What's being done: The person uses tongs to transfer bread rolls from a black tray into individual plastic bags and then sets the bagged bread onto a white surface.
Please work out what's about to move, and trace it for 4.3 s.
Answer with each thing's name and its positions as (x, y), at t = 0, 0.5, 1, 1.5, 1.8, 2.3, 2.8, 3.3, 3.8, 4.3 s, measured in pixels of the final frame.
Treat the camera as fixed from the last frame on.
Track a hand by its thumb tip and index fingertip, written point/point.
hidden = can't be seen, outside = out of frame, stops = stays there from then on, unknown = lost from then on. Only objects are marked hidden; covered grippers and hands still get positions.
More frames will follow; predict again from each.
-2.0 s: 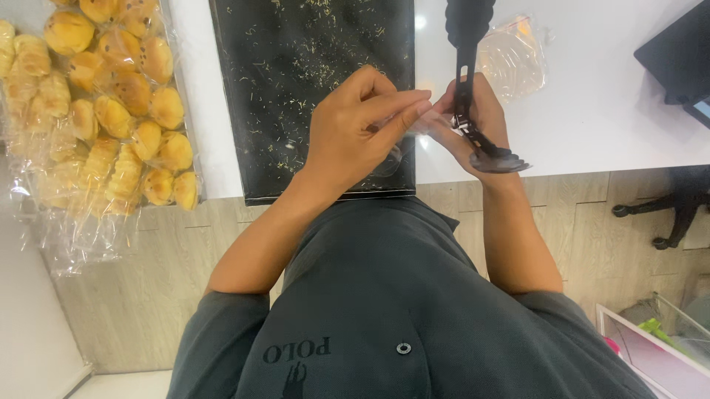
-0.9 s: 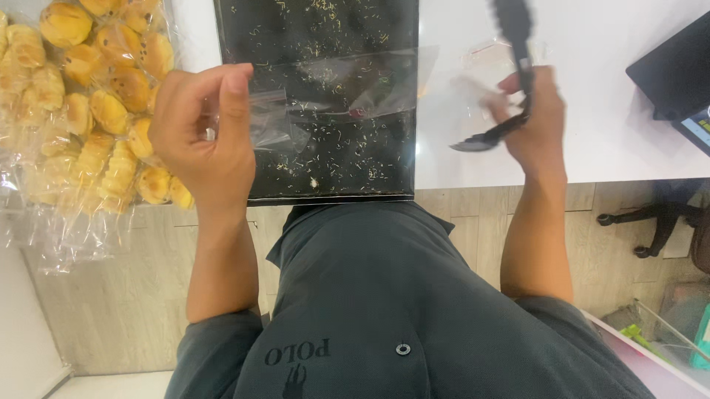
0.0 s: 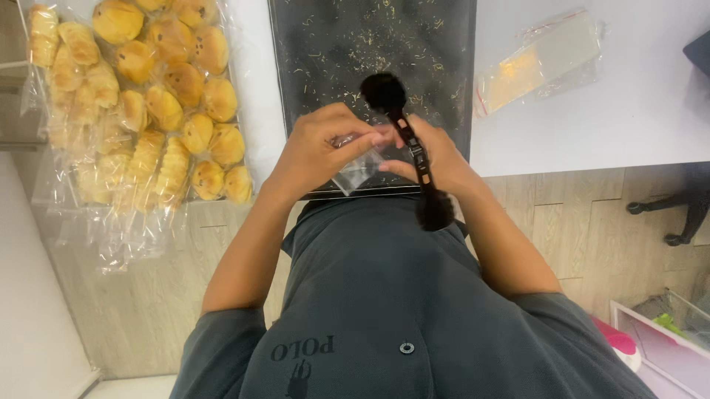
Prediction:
black plastic tongs: (412, 146) (418, 109) (380, 122) (422, 107) (447, 140) (460, 125) (469, 120) (410, 131) (331, 84) (243, 98)
clear plastic bag: (361, 164) (374, 141) (318, 139) (358, 108) (375, 108) (378, 126) (388, 120) (365, 127) (313, 56) (202, 71)
clear plastic bag: (355, 157) (219, 86) (258, 97) stops
left hand: (377, 136)/(378, 134) (135, 42)/(141, 39) (274, 128)/(283, 75) (346, 113)/(352, 98) (371, 113)/(368, 91) (377, 131)/(384, 115) (381, 124)/(385, 109) (373, 141)/(372, 115) (300, 142)/(294, 95) (201, 62)/(209, 49)
right hand: (382, 161)/(396, 140) (364, 144)/(385, 140) (319, 153)/(343, 149) (378, 154)/(403, 140) (463, 158)/(475, 153) (486, 129)/(510, 134) (499, 129)/(522, 138) (430, 147)/(448, 131) (341, 121)/(349, 102) (267, 140)/(276, 128)

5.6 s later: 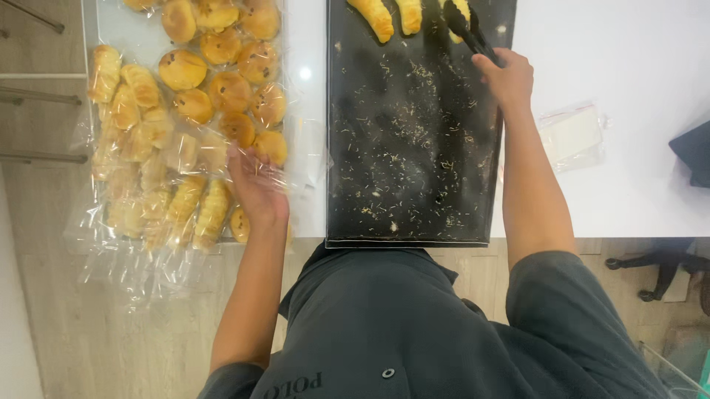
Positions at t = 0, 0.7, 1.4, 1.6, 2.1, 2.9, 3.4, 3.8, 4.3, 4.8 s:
black plastic tongs: (475, 40) (461, 176) (473, 175) (470, 176) (469, 174) (465, 171) (471, 171) (477, 171) (477, 171) (471, 171)
clear plastic bag: (261, 168) (359, 126) (365, 145) (360, 145) (367, 138) (380, 128) (382, 131) (381, 137) (381, 130) (372, 132)
long ridged bread roll: (456, 16) (420, 154) (430, 152) (428, 156) (427, 153) (424, 146) (430, 147) (435, 146) (433, 151) (419, 142)
left hand: (231, 149)/(238, 150) (368, 118)/(360, 110) (376, 136)/(366, 133) (366, 134)/(356, 134) (386, 135)/(369, 131) (413, 136)/(391, 117) (424, 149)/(394, 119) (420, 152)/(413, 135) (421, 157)/(410, 129) (401, 140)/(394, 134)
right hand: (476, 56)/(481, 59) (477, 198)/(480, 178) (482, 192)/(491, 186) (483, 193)/(490, 183) (480, 189)/(489, 176) (476, 190)/(480, 181) (483, 192)/(484, 175) (489, 190)/(494, 174) (493, 193)/(496, 171) (490, 195)/(491, 175)

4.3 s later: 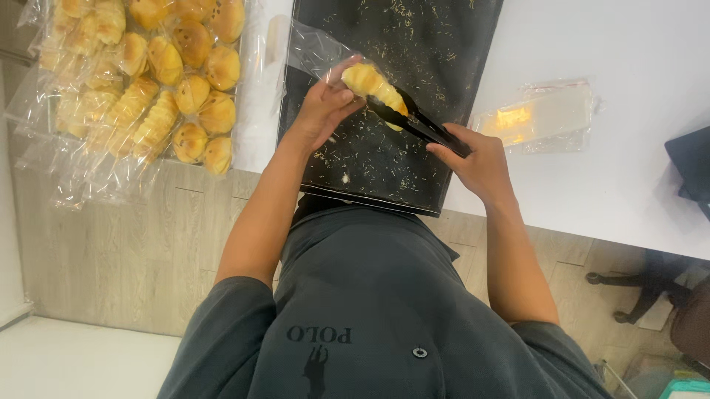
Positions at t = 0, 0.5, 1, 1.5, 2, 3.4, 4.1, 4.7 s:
black plastic tongs: (419, 122) (410, 120) (416, 114) (419, 116) (418, 117) (429, 81) (401, 64) (425, 22)
clear plastic bag: (319, 53) (309, 54) (310, 51) (318, 55) (315, 52) (366, 85) (387, 105) (378, 98)
long ridged bread roll: (375, 91) (358, 75) (356, 74) (358, 74) (342, 68) (372, 104) (386, 97) (378, 98)
left hand: (357, 92)/(358, 63) (339, 68)/(338, 65) (334, 67)/(340, 55) (349, 78)/(355, 55) (338, 64)/(343, 45) (372, 101)/(389, 100) (351, 109)/(386, 135) (341, 105)/(370, 127)
right hand: (429, 148)/(442, 127) (423, 148)/(433, 129) (427, 144)/(435, 131) (429, 142)/(434, 131) (426, 147)/(434, 129) (408, 121)/(431, 104) (405, 93)/(411, 79) (402, 71)/(426, 58)

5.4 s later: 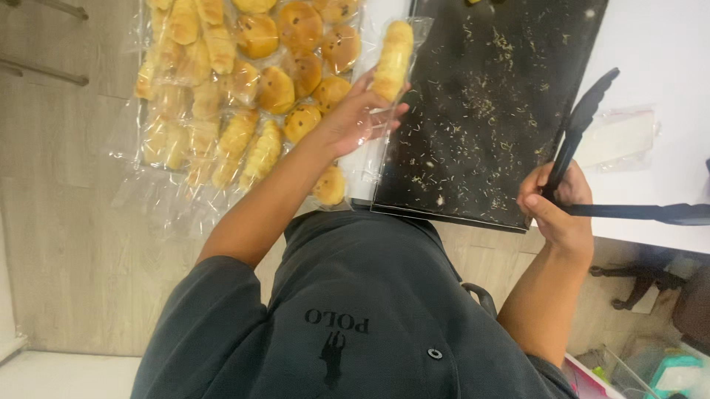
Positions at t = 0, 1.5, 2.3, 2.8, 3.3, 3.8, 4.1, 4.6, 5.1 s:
black plastic tongs: (582, 172) (612, 185) (638, 177) (638, 183) (640, 192) (597, 197) (582, 187) (508, 185) (446, 189)
clear plastic bag: (392, 72) outside stops
clear plastic bag: (370, 105) (370, 105) (591, 172) (571, 209) (538, 199) (534, 186) (536, 189) (480, 184) (443, 189)
long ridged bread roll: (393, 61) outside stops
left hand: (390, 103)/(372, 70) (362, 95)/(384, 66) (590, 197)/(585, 137) (580, 200)/(572, 190) (546, 187)/(542, 177) (516, 190)/(530, 183) (521, 190)/(531, 183) (472, 186)/(477, 175) (445, 196)/(446, 177)
right hand: (524, 195)/(542, 184) (560, 197)/(570, 195) (592, 197)/(598, 198) (583, 200)/(599, 198) (647, 234)/(626, 199) (615, 205)/(628, 195) (598, 192)/(611, 183) (535, 193)/(541, 181) (463, 200)/(461, 178)

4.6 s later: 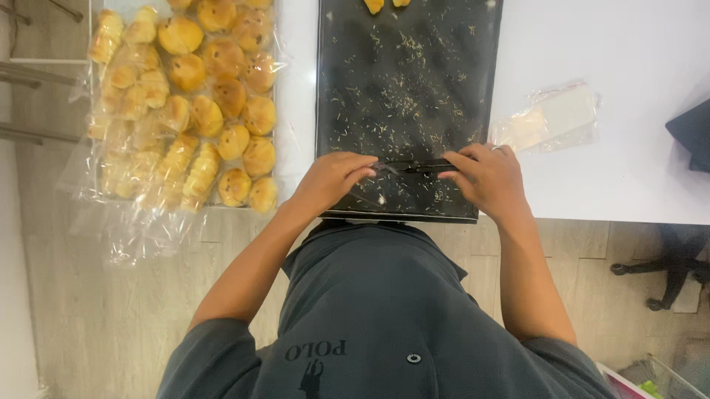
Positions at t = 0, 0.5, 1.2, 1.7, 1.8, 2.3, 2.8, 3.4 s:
black plastic tongs: (413, 167) (351, 179) (335, 128) (297, 131) (294, 134) (291, 145) (393, 71) (409, 9)
clear plastic bag: (377, 168) (345, 178) (326, 116) (281, 119) (281, 123) (243, 108) (158, 120) (145, 175)
left hand: (372, 172)/(378, 162) (339, 183)/(347, 167) (311, 183)/(315, 177) (286, 125)/(288, 111) (279, 120)/(280, 110) (234, 95)/(249, 94) (141, 107)/(159, 100) (131, 152)/(142, 148)
right hand: (439, 172)/(443, 160) (367, 187)/(365, 167) (349, 158)/(353, 139) (314, 165)/(324, 144) (309, 165)/(320, 143) (313, 173)/(318, 152) (391, 100)/(411, 75) (406, 24)/(421, 23)

